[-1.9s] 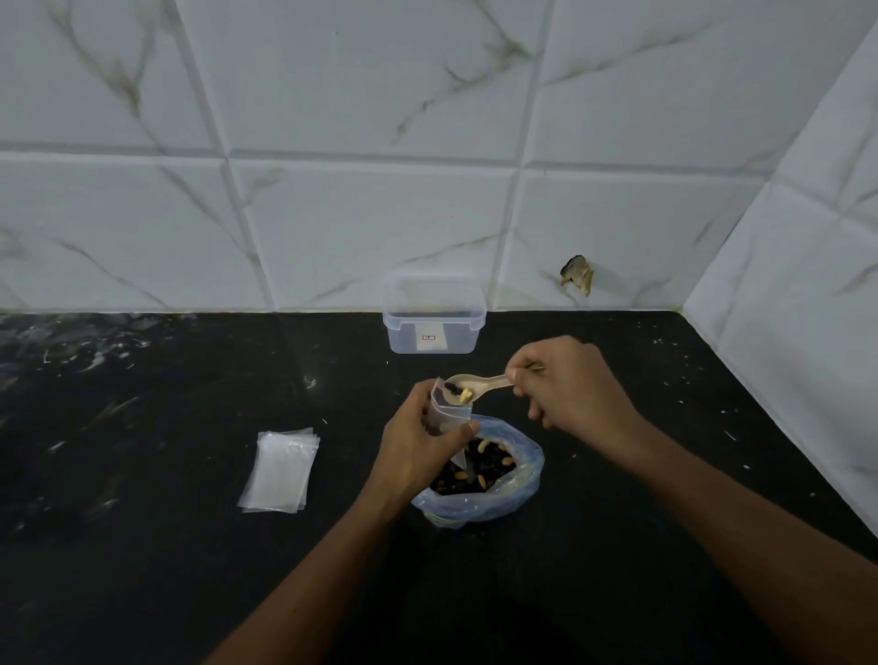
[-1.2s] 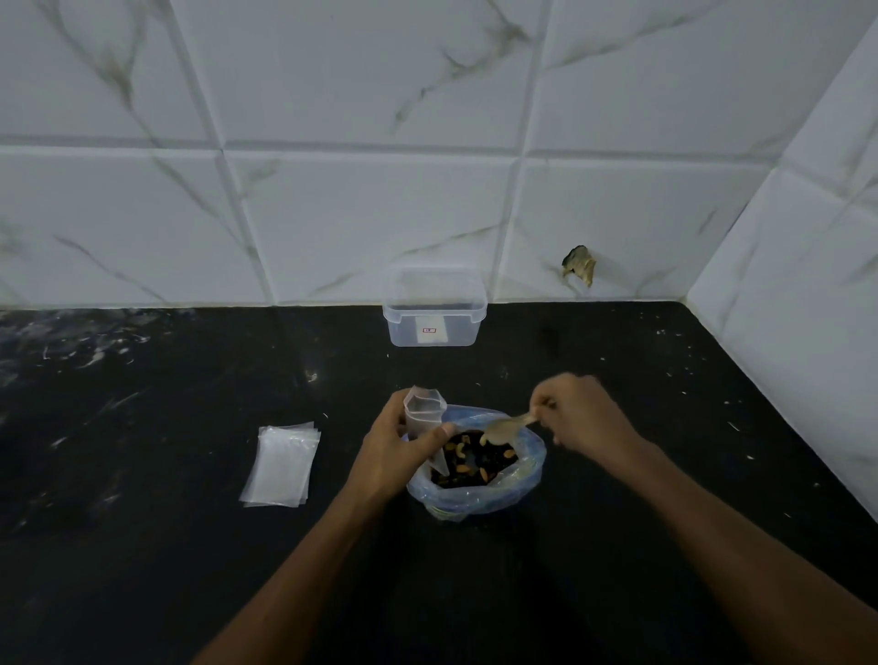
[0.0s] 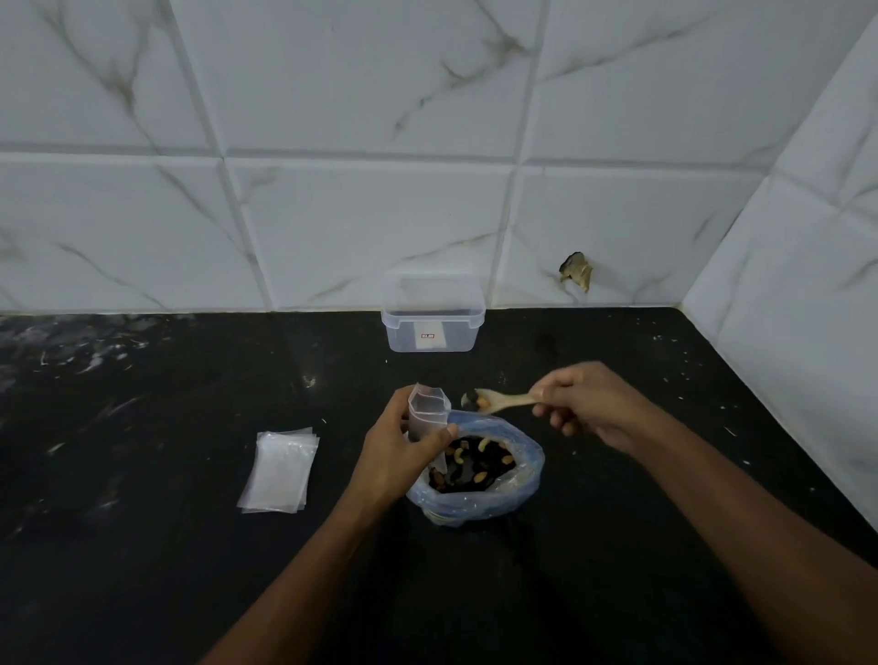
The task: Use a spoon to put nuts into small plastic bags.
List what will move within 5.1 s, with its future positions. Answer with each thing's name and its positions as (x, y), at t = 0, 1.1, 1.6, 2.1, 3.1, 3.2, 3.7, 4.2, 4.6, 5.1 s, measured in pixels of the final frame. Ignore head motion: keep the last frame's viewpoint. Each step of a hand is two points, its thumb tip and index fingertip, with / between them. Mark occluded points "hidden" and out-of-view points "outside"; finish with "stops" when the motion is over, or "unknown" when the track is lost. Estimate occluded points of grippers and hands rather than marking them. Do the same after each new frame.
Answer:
small wooden spoon: (506, 400) (518, 402) (488, 468) (495, 467) stops
small clear zip bag: (428, 421) (423, 409) (437, 413) (452, 402) (457, 408) (456, 408) (455, 408) (456, 408) (462, 405) (463, 406)
left hand: (454, 427)/(436, 389) (449, 414)/(424, 378) (464, 426)/(437, 384) (479, 422)/(455, 381) (448, 389)/(455, 389) (442, 390)/(447, 389) (442, 386)/(447, 385) (454, 388)/(455, 384) stops
right hand: (540, 394)/(528, 399) (547, 393)/(536, 399) (503, 457)/(506, 451) (466, 403)/(459, 398) (462, 392)/(456, 392) (466, 392)/(461, 390) (469, 392)/(465, 386) (475, 390)/(468, 388) (479, 385)/(475, 386) (473, 386)/(466, 389)

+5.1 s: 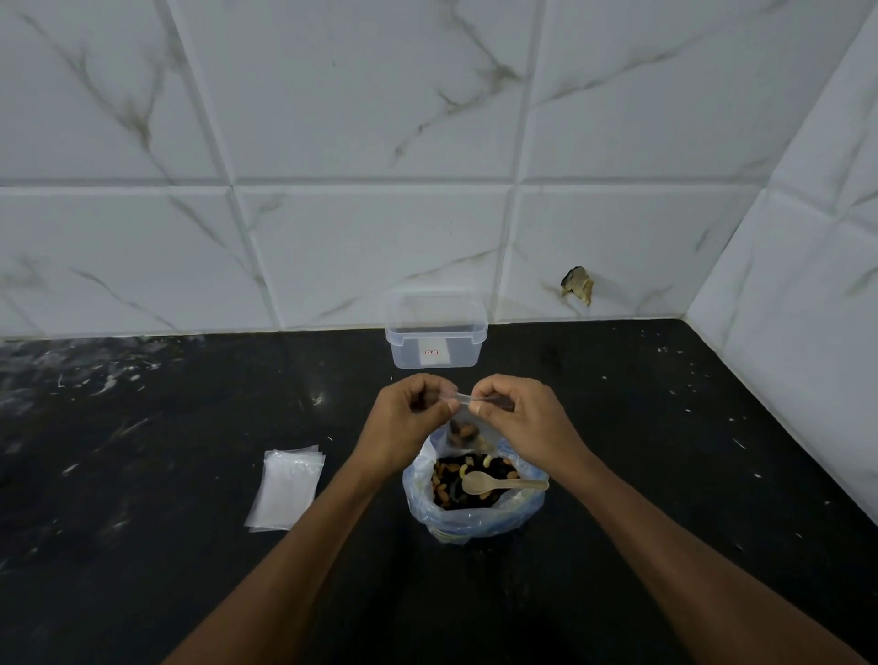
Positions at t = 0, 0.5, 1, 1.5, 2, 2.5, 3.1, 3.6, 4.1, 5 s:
small clear zip bag: (465, 422) (463, 423) (457, 424) (447, 420) (373, 394) (353, 410) (355, 421) stops
small clear zip bag: hidden hidden hidden hidden hidden hidden hidden (296, 486) (286, 483) (458, 460)
left hand: (451, 403)/(456, 398) (446, 407)/(450, 400) (439, 403)/(445, 403) (424, 423)/(431, 417) (342, 399)/(350, 387) (320, 412)/(339, 412) (307, 409)/(319, 401) (267, 476)/(288, 465) (270, 455)/(280, 468) (438, 448)/(438, 458)
right hand: (474, 403)/(468, 405) (474, 406)/(468, 408) (481, 405)/(479, 408) (468, 407)/(465, 394) (384, 405)/(388, 401) (360, 414)/(367, 407) (370, 415)/(379, 402) (307, 471)/(324, 451) (306, 463)/(305, 459) (482, 443)/(481, 450)

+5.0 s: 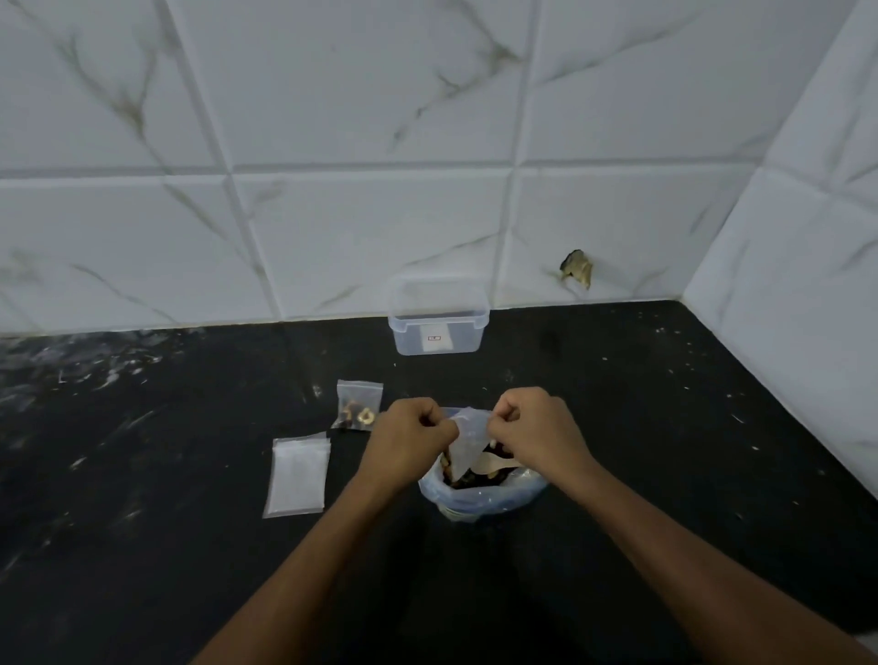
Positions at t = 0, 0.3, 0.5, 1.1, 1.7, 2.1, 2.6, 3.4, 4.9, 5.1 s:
small wooden spoon: (501, 463) (501, 463) (501, 463) (501, 463) (518, 439) (516, 447) (496, 460) (510, 448) (513, 447) (490, 454)
small clear zip bag: (468, 439) (487, 449) (474, 437) (447, 425) (452, 468) (455, 469) (458, 471) (441, 451) (435, 438) (444, 446)
left hand: (448, 427)/(448, 437) (475, 435)/(464, 413) (500, 482)/(473, 390) (468, 442)/(453, 396) (466, 482)/(459, 432) (471, 486)/(461, 437) (475, 487)/(466, 436) (461, 460)/(450, 418) (452, 451)/(437, 414) (465, 456)/(447, 414)
right hand: (491, 422)/(490, 428) (490, 429)/(497, 437) (487, 427)/(487, 434) (506, 407)/(506, 414) (530, 444)/(534, 445) (527, 439)/(523, 439) (512, 443)/(509, 454) (539, 441)/(527, 448) (531, 428)/(533, 448) (510, 441)/(510, 458)

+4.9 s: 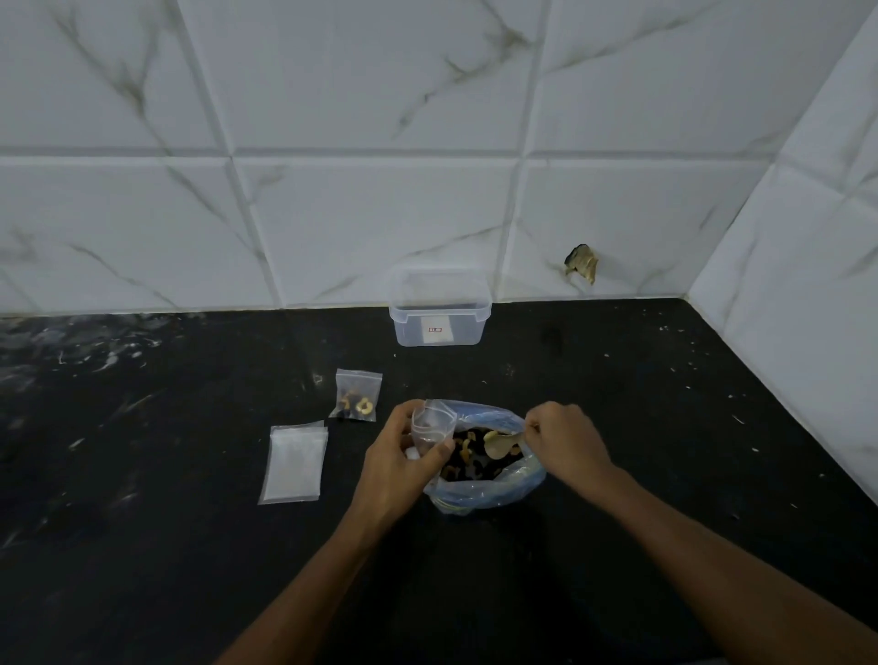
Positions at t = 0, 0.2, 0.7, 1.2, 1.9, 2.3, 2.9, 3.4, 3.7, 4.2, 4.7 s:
small wooden spoon: (510, 441) (487, 448) (506, 438) (521, 382) (494, 398) (497, 364) (486, 453) (479, 461) (486, 452) (506, 365) (468, 383)
small clear zip bag: (432, 431) (441, 438) (432, 426) (452, 412) (457, 422) (446, 417) (435, 428) (438, 426) (431, 425) (443, 408) (449, 404)
left hand: (449, 444)/(435, 406) (462, 449)/(445, 406) (449, 442)/(435, 400) (471, 427)/(453, 388) (480, 440)/(454, 393) (465, 431)/(445, 392) (452, 442)/(434, 401) (454, 441)/(438, 399) (451, 437)/(432, 396) (462, 420)/(443, 385) (468, 417)/(447, 377)
right hand: (529, 423)/(530, 443) (508, 435)/(507, 452) (529, 433)/(521, 444) (555, 370)/(546, 379) (515, 375)/(506, 390) (516, 346)/(510, 359) (502, 437)/(499, 446) (495, 447)/(488, 453) (512, 445)/(503, 451) (551, 360)/(538, 369) (502, 414)/(500, 411)

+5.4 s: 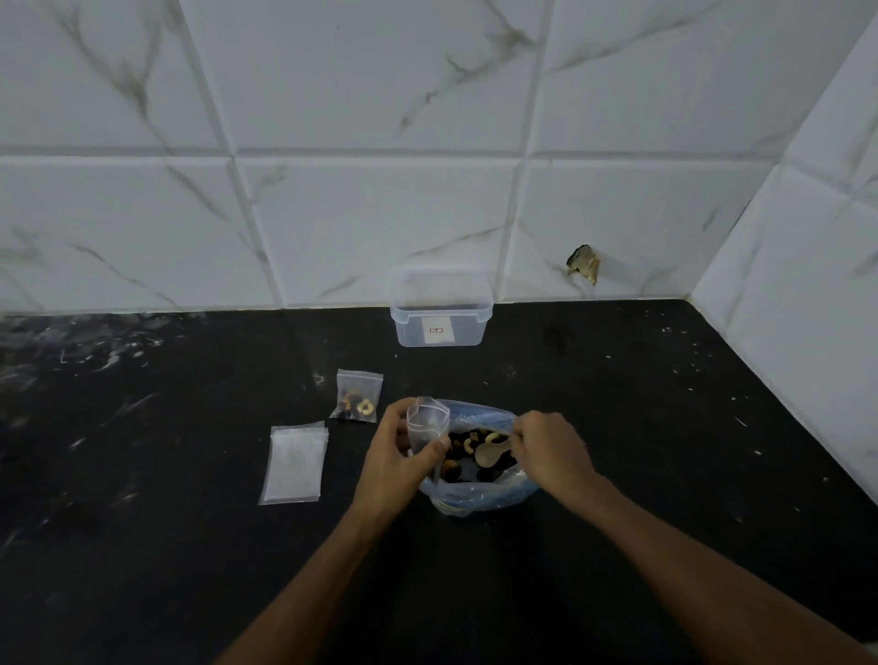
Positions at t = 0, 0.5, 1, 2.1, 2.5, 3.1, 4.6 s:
small wooden spoon: (499, 448) (485, 456) (509, 388) (519, 424) (503, 438) (487, 457) (483, 382)
small clear zip bag: (428, 431) (422, 429) (435, 411) (424, 413) (428, 424) (431, 424) (450, 414)
left hand: (447, 442)/(429, 403) (444, 441)/(424, 401) (455, 422)/(436, 382) (446, 426)/(428, 392) (446, 435)/(431, 399) (449, 434)/(432, 397) (472, 424)/(451, 390)
right hand: (511, 433)/(512, 442) (509, 447)/(499, 452) (547, 383)/(537, 389) (523, 417)/(525, 415) (507, 465)/(500, 446) (504, 448)/(497, 458) (505, 371)/(500, 387)

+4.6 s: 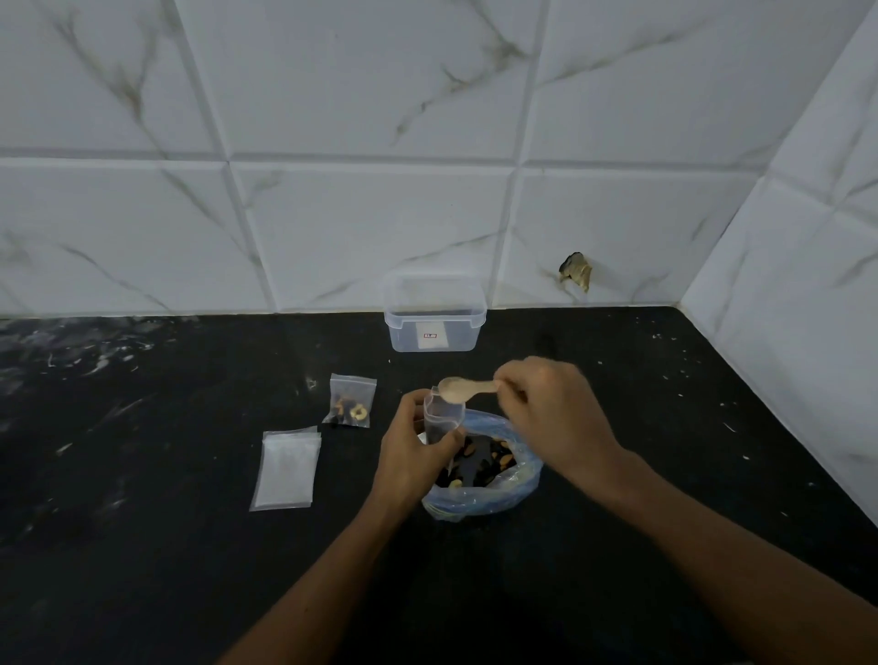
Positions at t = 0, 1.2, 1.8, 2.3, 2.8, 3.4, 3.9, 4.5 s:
small wooden spoon: (476, 388) (479, 457) (474, 395) (493, 370) (485, 467) stops
small clear zip bag: (443, 420) (414, 429) (440, 419) (422, 414) (422, 417) (452, 409) (456, 416) (461, 417)
left hand: (465, 429)/(444, 395) (433, 440)/(415, 404) (460, 430)/(442, 393) (445, 425)/(421, 392) (447, 430)/(420, 395) (440, 402)/(437, 382) (442, 390)/(449, 387) (447, 389)/(454, 389)
right hand: (498, 377)/(493, 392) (505, 450)/(496, 456) (502, 378)/(491, 391) (524, 369)/(515, 378) (499, 456)/(501, 458) (473, 389)/(465, 405) (457, 387)/(450, 388) (465, 390)/(461, 391)

